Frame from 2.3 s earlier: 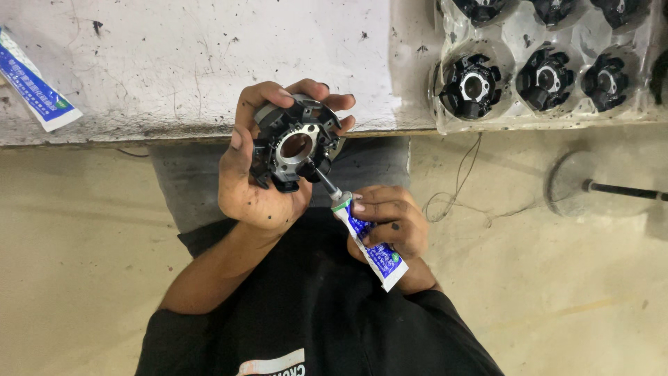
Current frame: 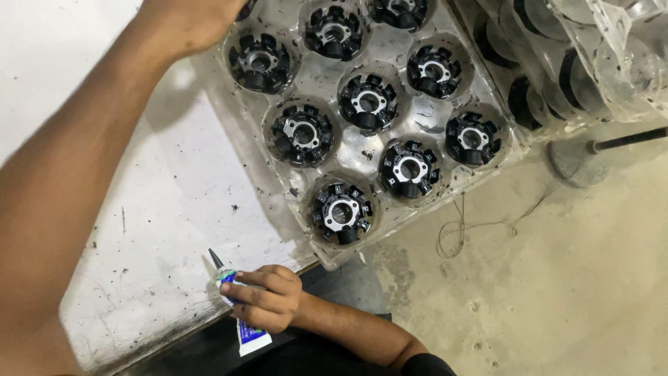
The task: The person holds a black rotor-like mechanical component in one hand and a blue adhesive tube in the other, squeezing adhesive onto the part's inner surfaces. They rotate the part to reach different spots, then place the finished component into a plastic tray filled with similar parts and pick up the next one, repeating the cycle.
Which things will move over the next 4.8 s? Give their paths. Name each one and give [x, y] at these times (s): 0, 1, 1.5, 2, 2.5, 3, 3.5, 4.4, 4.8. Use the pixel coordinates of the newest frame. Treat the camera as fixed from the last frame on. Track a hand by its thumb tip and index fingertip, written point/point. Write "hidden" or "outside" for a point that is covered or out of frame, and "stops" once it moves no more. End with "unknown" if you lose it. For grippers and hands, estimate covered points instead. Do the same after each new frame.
blue adhesive tube with nozzle: [241, 309] [283, 306] [290, 300] [262, 303] [279, 269] [277, 275] [287, 253] [286, 248] [295, 247]
black rotor with metal hub: hidden [108, 322] [122, 327] [149, 294] [167, 308] [177, 308] stops
left hand: outside [88, 365]/[103, 288] [119, 351]/[96, 294] [91, 314]/[123, 263] [134, 334]/[156, 286] [158, 330]/[175, 283] [156, 331]/[173, 283] [163, 324]/[175, 282] [164, 323]/[175, 283]
right hand: [234, 304]/[244, 305] [259, 311]/[289, 305] [264, 304]/[292, 300] [243, 296]/[263, 301] [250, 252]/[274, 269] [260, 260]/[274, 274] [264, 249]/[283, 243] [281, 254]/[278, 239] [286, 251]/[286, 241]

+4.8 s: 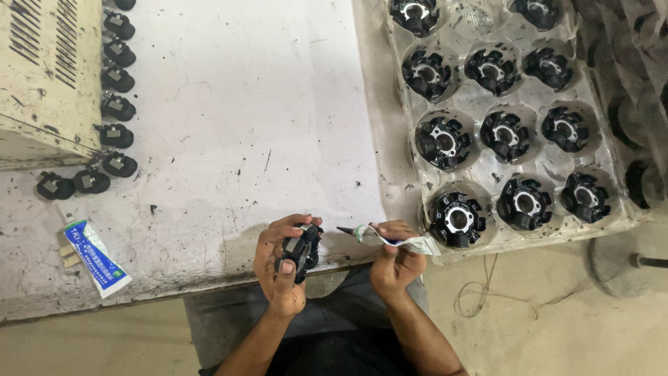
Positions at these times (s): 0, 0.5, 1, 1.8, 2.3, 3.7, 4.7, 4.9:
blue adhesive tube with nozzle: [395, 240] [395, 237] [382, 233] [384, 233] [379, 238] [370, 228] [372, 235] [380, 239]
left hand: [290, 260]/[298, 231] [291, 260]/[298, 233] [294, 261]/[299, 232] [296, 260]/[302, 233] [295, 261]/[300, 232] [289, 264]/[290, 233] [286, 273]/[290, 242] [286, 272]/[291, 241]
right hand: [388, 241]/[386, 233] [385, 232]/[390, 230] [375, 232]/[388, 228] [378, 232]/[387, 231] [377, 235]/[382, 234] [387, 242]/[388, 227] [373, 233]/[390, 240] [386, 236]/[401, 237]

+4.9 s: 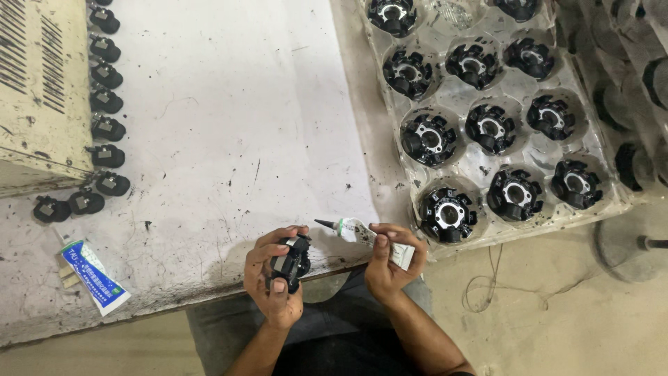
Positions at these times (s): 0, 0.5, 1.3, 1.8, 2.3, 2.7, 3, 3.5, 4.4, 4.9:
blue adhesive tube with nozzle: [375, 239] [376, 244] [378, 245] [379, 245] [384, 240] [384, 240] [389, 241] [379, 249] [391, 239] [390, 235]
right hand: [380, 236]/[395, 236] [363, 235]/[383, 237] [364, 236]/[377, 242] [367, 237]/[377, 242] [370, 231]/[379, 231] [369, 232]/[376, 228] [371, 231]/[379, 227] [368, 235]/[371, 235] [371, 233]/[379, 231] [374, 231]/[381, 225]

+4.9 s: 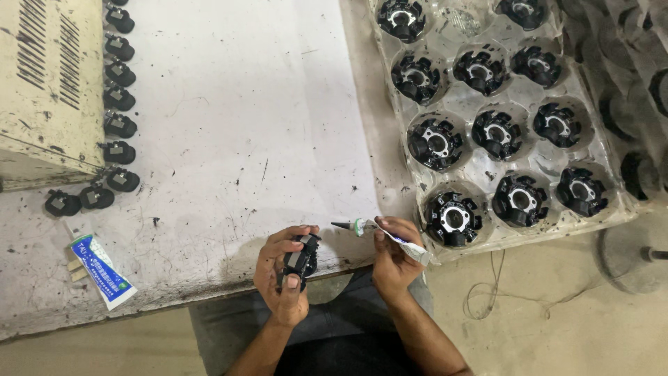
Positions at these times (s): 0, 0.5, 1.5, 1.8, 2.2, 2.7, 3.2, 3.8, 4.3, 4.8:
blue adhesive tube with nozzle: [395, 238] [397, 239] [381, 257] [382, 259] [392, 290] [396, 334] [393, 356] [394, 357] [400, 343] [390, 286]
black rotor with metal hub: [299, 261] [300, 261] [300, 261] [299, 261] [291, 248] [293, 264] [299, 274] [309, 280] [313, 286] [313, 266]
left hand: [293, 274]/[298, 245] [294, 275]/[299, 245] [294, 275]/[299, 246] [288, 272]/[295, 242] [252, 239]/[283, 219] [257, 254]/[288, 231] [266, 269]/[306, 236] [277, 270]/[315, 242] [279, 275]/[319, 249] [284, 258]/[325, 232]
right hand: [379, 233]/[386, 227] [378, 232]/[391, 227] [370, 239]/[378, 237] [370, 236]/[381, 238] [369, 271]/[393, 273] [372, 314]/[394, 315] [373, 337]/[388, 335] [381, 344]/[388, 337] [373, 325]/[397, 323] [378, 280]/[375, 269]

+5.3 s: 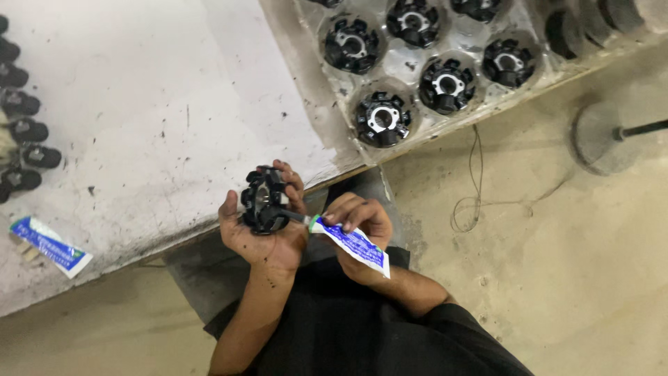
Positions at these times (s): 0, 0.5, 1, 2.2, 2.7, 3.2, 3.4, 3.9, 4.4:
blue adhesive tube with nozzle: [352, 243] [349, 259] [352, 259] [299, 204] [283, 208] [283, 210] [292, 215] [295, 203] [297, 200]
black rotor with metal hub: [265, 200] [270, 205] [274, 209] [232, 33] hidden hidden hidden hidden outside
left hand: [229, 197]/[261, 170] [234, 200]/[267, 171] [241, 198]/[271, 176] outside unknown
right hand: [327, 234]/[348, 225] [326, 247]/[351, 243] [328, 247]/[353, 243] [289, 197]/[297, 191] [290, 210]/[292, 210] [290, 210]/[293, 212] [295, 206]/[296, 206] [296, 195]/[296, 192] [299, 193]/[298, 188]

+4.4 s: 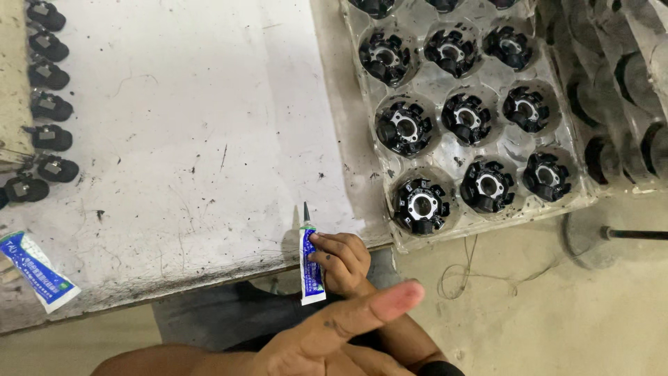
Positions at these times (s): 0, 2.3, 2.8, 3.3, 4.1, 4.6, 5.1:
blue adhesive tube with nozzle: [311, 263] [318, 277] [321, 275] [330, 265] [338, 256] [345, 255] [343, 252]
black rotor with metal hub: hidden hidden hidden outside [230, 191] [226, 203] [229, 215]
right hand: [315, 256]/[315, 252] [324, 287]/[326, 283] [323, 283]/[326, 280] [327, 257]/[335, 253] [341, 238]/[347, 240] [348, 236]/[356, 239] [349, 236]/[353, 238]

